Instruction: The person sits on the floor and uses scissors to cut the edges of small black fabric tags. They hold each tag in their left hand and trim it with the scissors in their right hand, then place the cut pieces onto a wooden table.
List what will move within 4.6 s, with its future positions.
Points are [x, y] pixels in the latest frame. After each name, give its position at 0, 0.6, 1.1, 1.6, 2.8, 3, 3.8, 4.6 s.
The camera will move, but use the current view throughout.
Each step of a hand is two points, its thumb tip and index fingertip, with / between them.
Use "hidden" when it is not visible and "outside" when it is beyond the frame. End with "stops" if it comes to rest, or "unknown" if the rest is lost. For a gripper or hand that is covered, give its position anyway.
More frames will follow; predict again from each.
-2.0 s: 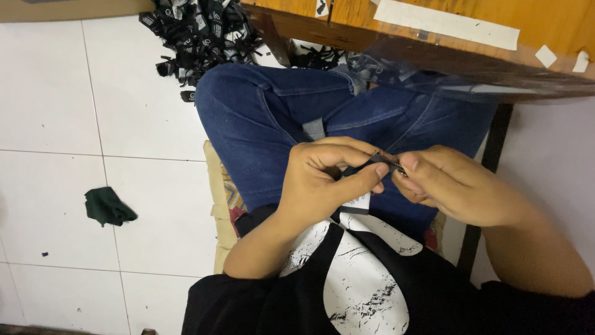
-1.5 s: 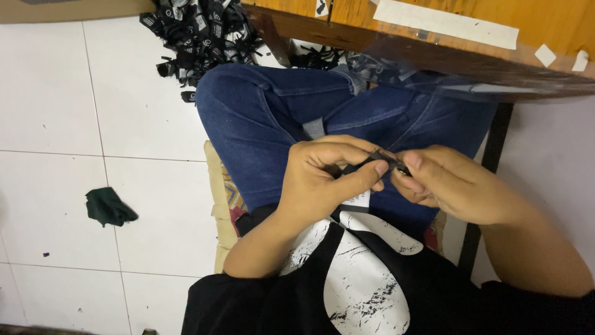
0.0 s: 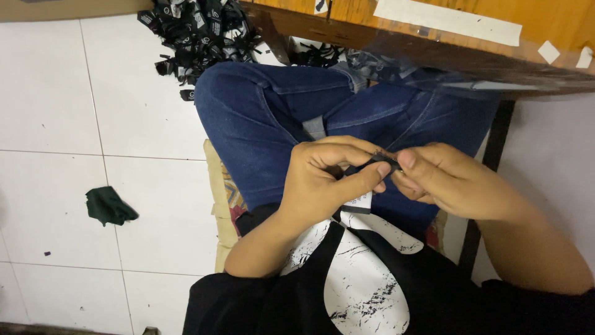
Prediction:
black fabric tag with white label: [364, 174] [371, 161] [373, 157] [365, 153] [359, 153] [359, 153] [361, 125] [350, 19]
small black thread snips: [397, 166] [453, 144] [482, 114] [474, 111] [396, 146] [395, 146] [433, 121] outside
left hand: [387, 172]/[384, 177] [385, 164]/[385, 152] [391, 161]/[381, 159] [386, 156]/[382, 151] [379, 156]/[381, 148] [379, 156]/[381, 148] [344, 100]/[373, 98] [348, 2]/outside
right hand: [401, 157]/[425, 193] [391, 161]/[402, 148] [430, 115]/[416, 114] [419, 121]/[418, 121] [402, 143]/[417, 180] [401, 143]/[419, 181] [379, 121]/[380, 112] [360, 24]/[374, 3]

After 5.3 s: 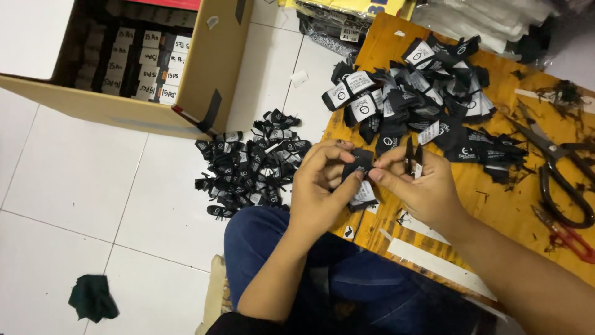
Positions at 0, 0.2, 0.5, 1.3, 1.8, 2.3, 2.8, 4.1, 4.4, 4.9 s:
black fabric tag with white label: [359, 179] [360, 167] [355, 163] [351, 150] [352, 151] [349, 151] [340, 145] [335, 149] stops
small black thread snips: [414, 160] [416, 140] [416, 129] [410, 123] [411, 124] [396, 128] [410, 117] [372, 147] stops
left hand: [358, 174]/[348, 160] [358, 159]/[352, 147] [352, 149]/[348, 143] [335, 127]/[338, 132] [334, 132]/[351, 123] [358, 147]/[360, 136] [349, 139]/[353, 136] [345, 142]/[339, 135] [344, 140]/[341, 132] [343, 141]/[339, 137]
right hand: [369, 172]/[376, 163] [372, 152]/[377, 142] [370, 151]/[378, 131] [366, 143]/[372, 139] [367, 147]/[373, 143] [360, 155]/[359, 139] [378, 134]/[373, 127] [376, 136]/[397, 170] stops

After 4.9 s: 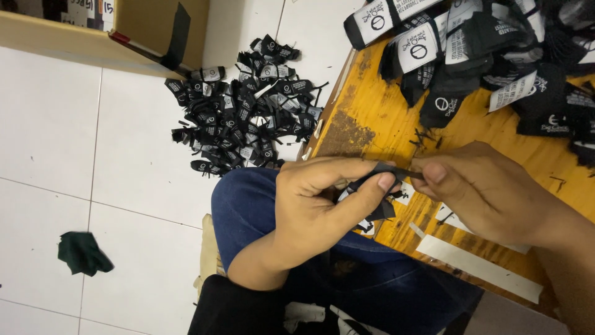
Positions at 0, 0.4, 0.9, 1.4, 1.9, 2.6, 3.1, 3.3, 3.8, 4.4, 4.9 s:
right hand: [425, 169]/[442, 208] [423, 168]/[456, 206] [424, 166]/[457, 205] [426, 167]/[449, 207] stops

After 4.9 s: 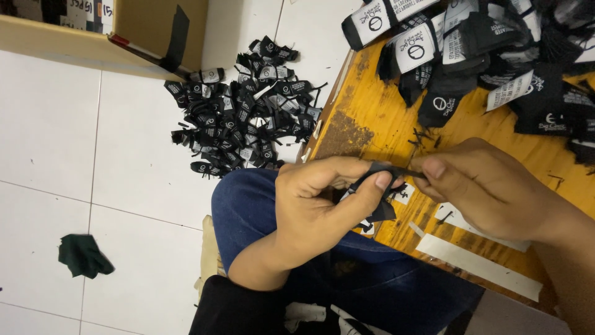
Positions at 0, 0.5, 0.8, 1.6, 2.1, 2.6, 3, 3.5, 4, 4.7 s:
left hand: [386, 179]/[381, 177] [386, 179]/[382, 177] [387, 180]/[381, 177] [387, 181]/[383, 176] [388, 180]/[383, 178] [388, 181]/[385, 180] [390, 182]/[385, 180] [389, 182]/[384, 180] [392, 185]/[386, 182] [393, 186]/[388, 187]

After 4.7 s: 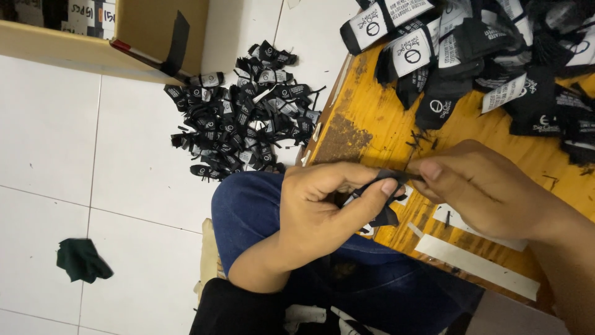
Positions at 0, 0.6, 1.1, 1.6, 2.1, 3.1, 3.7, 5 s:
black fabric tag with white label: [377, 193] [380, 195] [381, 196] [382, 196] [383, 191] [397, 168] [405, 170] [359, 178]
small black thread snips: [414, 177] [412, 179] [413, 177] [412, 179] [448, 153] [470, 142] [487, 146] [410, 165]
left hand: [392, 186]/[386, 187] [399, 188]/[394, 186] [396, 189]/[396, 185] [399, 188]/[397, 187] [392, 181]/[396, 169] [390, 178]/[354, 121] [408, 181]/[403, 156] [383, 171]/[373, 162]
right hand: [421, 168]/[448, 209] [420, 171]/[448, 209] [420, 171]/[444, 210] [420, 172]/[443, 209] [468, 142]/[438, 184] [405, 175]/[424, 158] [417, 176]/[426, 160] [427, 156]/[420, 196]

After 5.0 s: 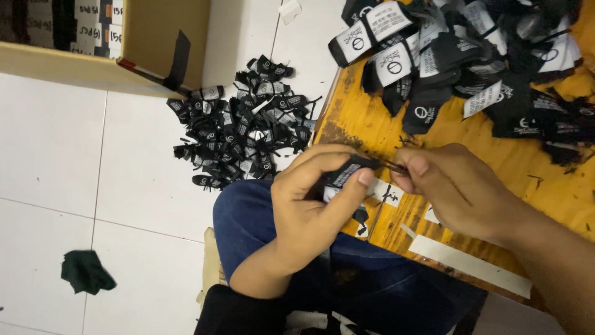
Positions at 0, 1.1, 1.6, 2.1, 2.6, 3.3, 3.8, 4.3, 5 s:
black fabric tag with white label: [348, 181] [363, 188] [362, 189] [362, 189] [362, 190] [361, 191] stops
small black thread snips: [398, 168] [401, 177] stops
left hand: [369, 173]/[360, 165] [378, 185]/[343, 138] [382, 186]/[349, 140] [380, 185]/[354, 144] [379, 185]/[350, 142] [379, 184]/[350, 140] [375, 183]/[343, 139] stops
right hand: [411, 159]/[409, 198] [413, 162]/[422, 206] [409, 172]/[429, 211] [407, 171]/[429, 207] [406, 170]/[434, 208] [404, 171]/[429, 207] [405, 171]/[434, 209] stops

